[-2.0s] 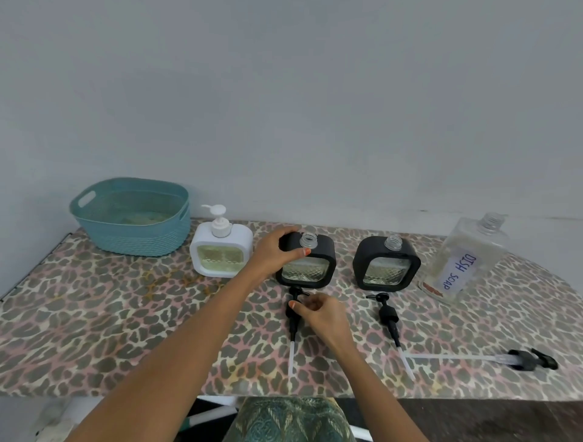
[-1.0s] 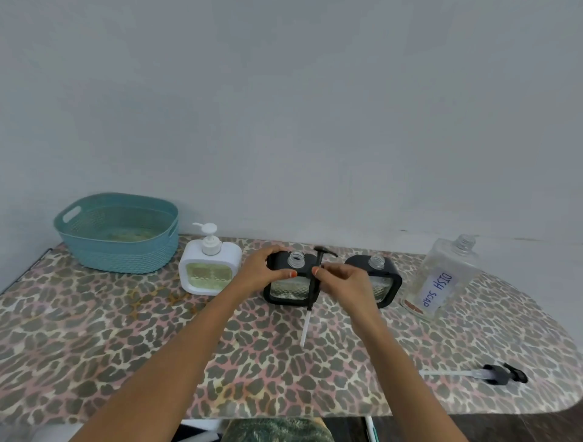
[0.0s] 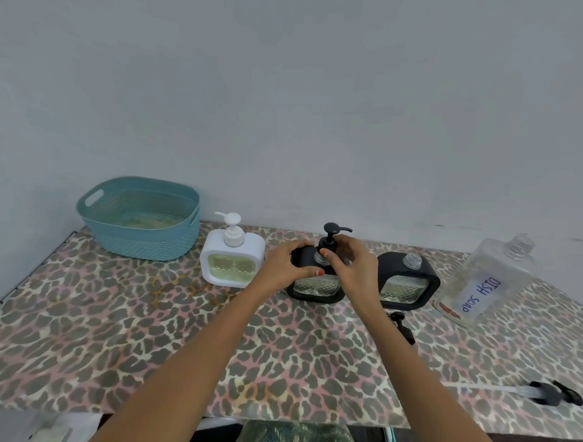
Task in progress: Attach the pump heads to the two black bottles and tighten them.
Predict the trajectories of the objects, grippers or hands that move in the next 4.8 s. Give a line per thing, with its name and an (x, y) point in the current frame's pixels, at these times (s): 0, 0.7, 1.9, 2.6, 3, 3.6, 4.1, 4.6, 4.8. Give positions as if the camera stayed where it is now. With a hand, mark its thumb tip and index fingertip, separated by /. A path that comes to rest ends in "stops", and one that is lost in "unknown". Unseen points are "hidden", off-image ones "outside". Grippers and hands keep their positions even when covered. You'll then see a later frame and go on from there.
right hand: (324, 247)/(330, 234) (322, 254)/(323, 240) (323, 259)/(322, 244) (319, 258)/(324, 245) (318, 257)/(316, 247) (319, 256)/(319, 246) (310, 245)/(330, 249) (312, 253)/(323, 250) (311, 252)/(323, 248)

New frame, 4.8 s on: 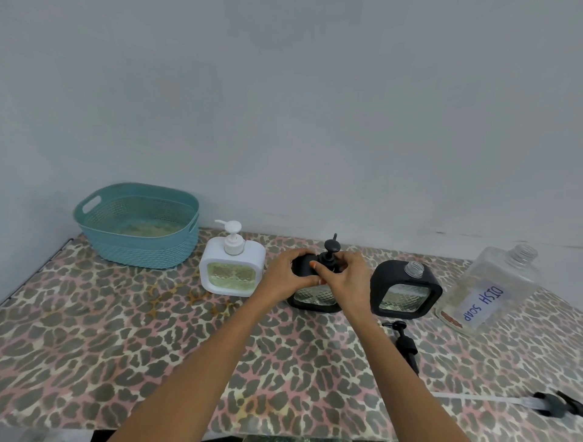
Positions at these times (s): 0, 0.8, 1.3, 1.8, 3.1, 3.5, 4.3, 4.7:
black pump head with short tube: (405, 345) (405, 345) (405, 345) (411, 351) (471, 216) (442, 244) (422, 262) (422, 262)
left hand: (322, 277)/(317, 253) (321, 280)/(319, 258) (392, 297)/(381, 262) (409, 287)/(397, 257) (403, 284)/(393, 255) stops
right hand: (313, 260)/(325, 255) (356, 279)/(356, 273) (422, 316)/(420, 310) (403, 332)/(412, 328) (456, 213)/(470, 205) (428, 243)/(441, 233) (410, 267)/(419, 255) (405, 270)/(417, 249)

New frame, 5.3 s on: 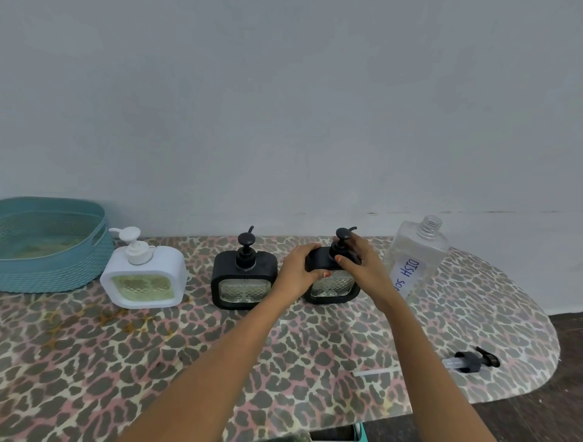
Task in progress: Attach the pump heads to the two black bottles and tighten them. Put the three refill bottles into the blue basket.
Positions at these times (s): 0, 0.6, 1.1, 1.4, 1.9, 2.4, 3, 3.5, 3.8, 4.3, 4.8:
left hand: (329, 269)/(318, 243) (329, 269)/(319, 243) (329, 269)/(319, 242) (329, 269)/(318, 242) (330, 269)/(318, 243) (330, 269)/(319, 243) (330, 267)/(320, 242) (320, 278)/(318, 253) (283, 287)/(282, 259) (142, 293)/(141, 260) (126, 279)/(114, 241)
right hand: (335, 255)/(339, 229) (339, 255)/(333, 236) (334, 254)/(342, 234) (332, 253)/(342, 242) (333, 252)/(332, 240) (328, 247)/(335, 241) (329, 248)/(341, 241) (331, 270)/(333, 258) (292, 275)/(298, 261) (188, 287)/(203, 262) (150, 280)/(171, 246)

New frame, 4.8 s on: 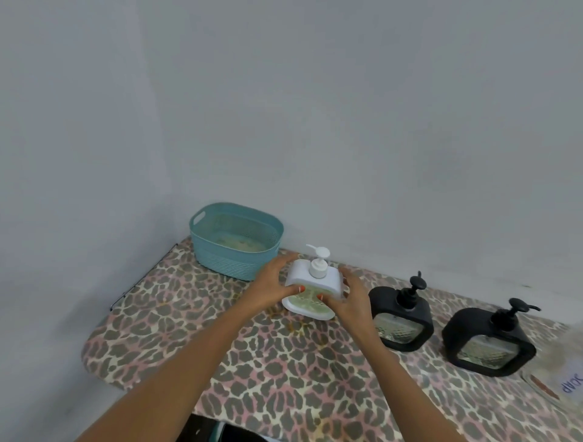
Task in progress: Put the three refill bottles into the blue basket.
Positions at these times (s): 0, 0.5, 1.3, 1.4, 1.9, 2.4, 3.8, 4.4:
white pump dispenser bottle: (312, 291) (312, 291) (277, 250) (269, 240) (236, 216) (224, 229) (215, 222) (215, 222)
left hand: (304, 286)/(297, 253) (306, 288)/(301, 258) (264, 246)/(260, 216) (256, 236)/(252, 209) (232, 212)/(219, 194) (223, 231)/(199, 215) (282, 265)/(272, 243) (385, 313)/(373, 274)
right hand: (320, 293)/(336, 268) (321, 295)/(334, 269) (284, 249)/(293, 219) (277, 238)/(284, 208) (249, 212)/(243, 189) (236, 218)/(221, 203) (294, 253)/(299, 238) (410, 308)/(417, 294)

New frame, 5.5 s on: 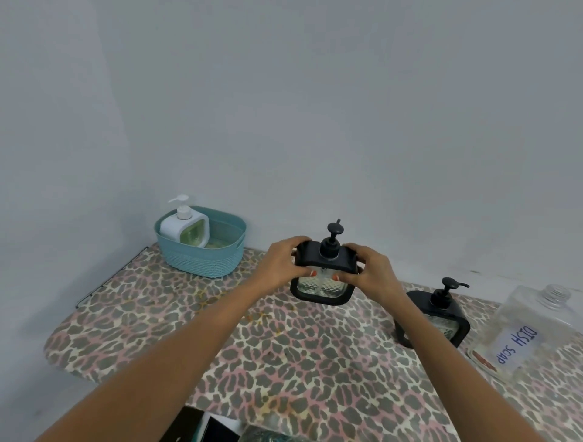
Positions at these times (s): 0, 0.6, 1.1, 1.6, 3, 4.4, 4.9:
black square dispenser bottle: (324, 273) (237, 220) (216, 222) (209, 231) (198, 233) stops
black square dispenser bottle: (437, 322) (437, 322) (437, 322) (437, 322) (437, 322) (431, 323) (397, 294)
black pump head with short tube: (332, 241) (237, 185) (212, 192) (203, 212) stops
black pump head with short tube: (444, 294) (444, 294) (444, 294) (444, 294) (444, 294) (441, 294) (408, 263)
left hand: (315, 272)/(313, 240) (225, 216)/(221, 193) (211, 220)/(199, 205) (206, 234)/(185, 221) (255, 238)/(247, 224) (422, 319)/(414, 291) (388, 292)/(384, 264)
right hand: (334, 275)/(338, 247) (246, 217)/(247, 197) (230, 215)/(220, 196) (222, 220)/(206, 212) (269, 231)/(269, 222) (435, 329)/(446, 297) (404, 298)/(411, 270)

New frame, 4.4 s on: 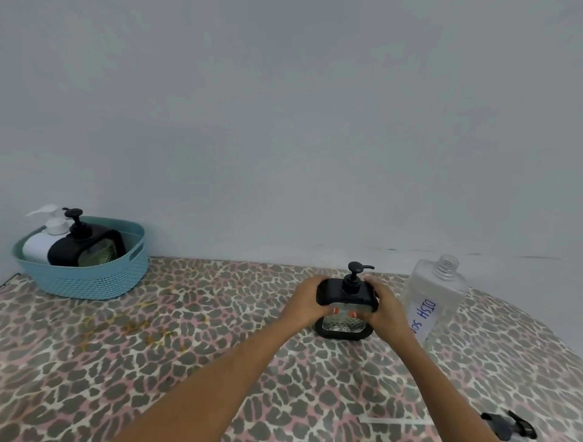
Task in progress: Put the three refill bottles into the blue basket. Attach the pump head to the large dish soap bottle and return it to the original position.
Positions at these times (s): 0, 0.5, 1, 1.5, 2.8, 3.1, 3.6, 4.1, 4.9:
black square dispenser bottle: (345, 310) (298, 288) (166, 245) (94, 219) (119, 248) (118, 249) (113, 247) stops
black pump head with short tube: (353, 279) (311, 252) (183, 204) (101, 180) (109, 229) stops
left hand: (337, 308)/(330, 279) (296, 286)/(293, 257) (174, 241)/(170, 213) (97, 216)/(80, 196) (104, 246)/(80, 242) (101, 255)/(91, 247) (200, 263)/(189, 243) (325, 296)/(309, 271) (417, 309)/(410, 289)
right hand: (351, 315)/(361, 281) (315, 290)/(322, 258) (204, 248)/(207, 216) (138, 213)/(124, 189) (135, 242)/(119, 227) (142, 246)/(137, 234) (228, 258)/(230, 245) (360, 297)/(365, 287) (422, 320)/(444, 302)

